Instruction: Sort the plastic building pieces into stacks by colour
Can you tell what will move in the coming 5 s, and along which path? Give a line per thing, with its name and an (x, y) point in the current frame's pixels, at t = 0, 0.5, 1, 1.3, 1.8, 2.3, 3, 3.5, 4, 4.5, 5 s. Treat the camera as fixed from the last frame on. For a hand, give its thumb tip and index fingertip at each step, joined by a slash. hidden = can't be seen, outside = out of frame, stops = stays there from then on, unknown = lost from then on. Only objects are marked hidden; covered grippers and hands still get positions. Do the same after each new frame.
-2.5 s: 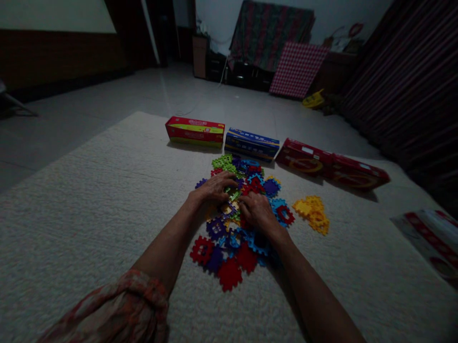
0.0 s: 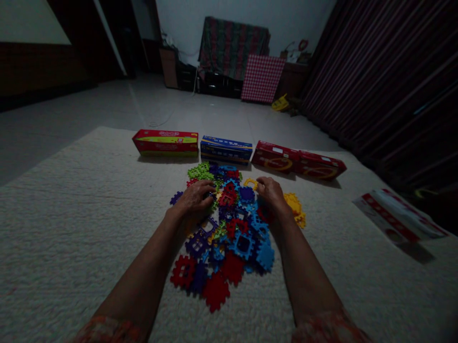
yellow open building piece: (250, 185) (255, 180) (299, 198) hidden hidden hidden hidden hidden hidden hidden hidden
yellow toothed building piece: hidden (216, 196) (216, 196) (216, 196) (216, 196) (213, 199) (237, 187) (310, 211) hidden hidden hidden
left hand: (210, 197)/(216, 194) (210, 199)/(215, 193) (212, 200)/(210, 199) (212, 200)/(214, 196) (210, 200)/(208, 201) (209, 201)/(209, 202) (209, 195)/(211, 196) (197, 209)/(202, 208) (185, 221)/(187, 218) (184, 226)/(185, 223) (181, 225)/(182, 223)
right hand: (260, 184)/(256, 179) (260, 179)/(259, 182) (301, 196)/(299, 192) (243, 197)/(233, 190) (223, 196)/(224, 200) (217, 193)/(219, 194) (246, 185)/(245, 186) (314, 205)/(313, 204) (227, 231)/(222, 224) (227, 249)/(224, 242) (221, 233)/(221, 230)

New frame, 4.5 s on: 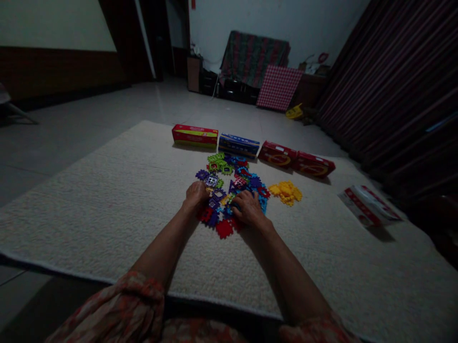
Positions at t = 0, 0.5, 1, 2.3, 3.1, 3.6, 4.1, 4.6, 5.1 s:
yellow square frame piece: (226, 200) (225, 202) (226, 193) (302, 204) (299, 211) stops
yellow square frame piece: (209, 191) (208, 192) (206, 188) hidden (293, 214) stops
left hand: (205, 192)/(205, 192) (203, 191)/(203, 191) (200, 183)/(202, 182) (265, 223)/(264, 219) (239, 194)/(243, 187) (246, 242)/(249, 227) (240, 206)/(243, 204) (236, 181)/(239, 171) (234, 236)/(234, 226)
right hand: (234, 208)/(232, 204) (231, 198)/(230, 198) (226, 189)/(226, 189) (303, 199)/(302, 197) (253, 186)/(249, 180) (254, 183)/(251, 179) unknown

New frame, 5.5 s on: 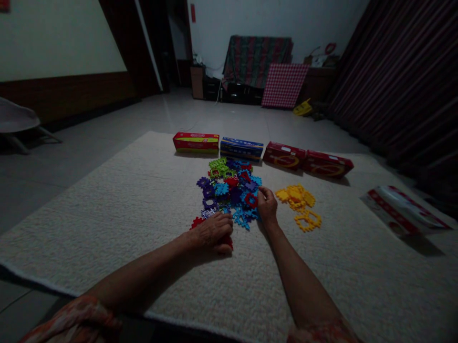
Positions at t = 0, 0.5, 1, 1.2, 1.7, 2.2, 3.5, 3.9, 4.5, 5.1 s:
pile of mixed-colour plastic building pieces: (230, 194) (230, 196) (228, 196) (228, 196) (229, 192) (229, 187) (230, 182) (230, 185) (225, 185) (226, 186)
red solid square building piece: (225, 243) (233, 192) (232, 193) (232, 193) (230, 191) hidden hidden hidden hidden hidden
left hand: (234, 250)/(228, 240) (224, 193)/(223, 180) (208, 233)/(213, 202) (215, 232)/(221, 204) (225, 214)/(225, 203) (229, 193)/(228, 190) (227, 165)/(230, 166) (239, 174)/(243, 173) (239, 180)/(244, 179) (288, 201)/(292, 191)
right hand: (260, 192)/(258, 187) (249, 207)/(251, 196) (240, 223)/(244, 197) (239, 225)/(244, 197) (240, 223)/(246, 196) (240, 206)/(240, 194) (229, 219)/(223, 208) (249, 186)/(255, 176) (243, 187)/(247, 177) (302, 193)/(305, 189)

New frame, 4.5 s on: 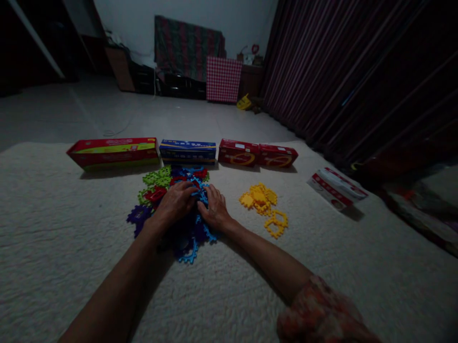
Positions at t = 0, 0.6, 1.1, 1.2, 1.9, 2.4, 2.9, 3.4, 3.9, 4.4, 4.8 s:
yellow square building piece: hidden hidden hidden hidden (282, 188) (271, 181) (282, 180) stops
yellow square building piece: hidden hidden hidden hidden hidden hidden hidden hidden (269, 185) (271, 180) (286, 199)
left hand: (193, 196)/(199, 192) (253, 205)/(254, 191) (256, 196)/(260, 184) (254, 195)/(259, 185) (252, 193)/(257, 184) stops
right hand: (200, 202)/(203, 188) (264, 192)/(265, 185) (273, 180)/(269, 182) (272, 180)/(269, 180) (284, 194)/(277, 180) (276, 188)/(268, 178) (287, 185)/(282, 172) (285, 188)/(276, 177) (271, 190)/(265, 180) (273, 181)/(267, 180) (288, 199)/(285, 192)

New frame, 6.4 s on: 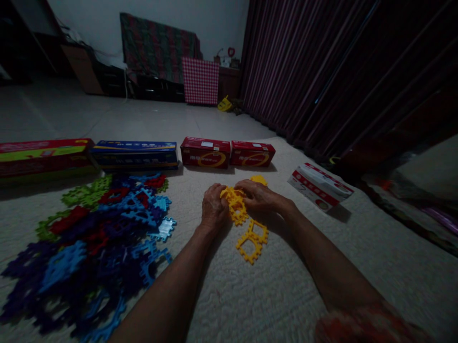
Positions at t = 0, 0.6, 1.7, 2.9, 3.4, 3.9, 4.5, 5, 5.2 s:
bunch of yellow building pieces: (235, 205) (229, 210) (234, 209) (237, 217) stops
yellow square building piece: (239, 193) (243, 195) hidden (258, 180) (258, 180) (258, 180) hidden hidden hidden
yellow square building piece: hidden (225, 193) (225, 193) (226, 189) (244, 198) (246, 196) (259, 178) stops
left hand: (221, 199)/(227, 189) (215, 197)/(221, 187) (216, 198)/(221, 188) (215, 196)/(218, 180) (230, 198)/(232, 187) (237, 205)/(237, 194) (236, 205)/(237, 195) (226, 195)/(229, 187) (209, 189)/(213, 180)
right hand: (245, 199)/(234, 192) (248, 191)/(247, 198) unknown

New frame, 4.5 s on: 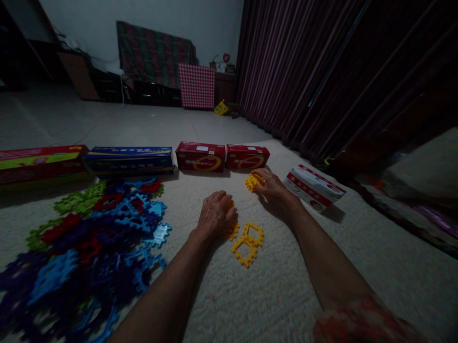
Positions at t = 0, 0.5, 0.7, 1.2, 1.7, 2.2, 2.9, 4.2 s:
yellow square building piece: hidden hidden (223, 204) (229, 202) (246, 198) (244, 200) (254, 181) (254, 182)
left hand: (231, 208)/(232, 198) (221, 198)/(225, 190) (204, 193)/(208, 184) (216, 199)/(221, 190) (216, 200)/(221, 191) (216, 200)/(221, 191) (217, 200)/(222, 192) (213, 200)/(221, 192)
right hand: (258, 188)/(249, 174) (254, 186)/(245, 176) (239, 197)/(229, 190) (233, 207)/(222, 202) (244, 202)/(233, 193) (249, 208)/(242, 205) (265, 194)/(257, 177) (262, 194)/(254, 180)

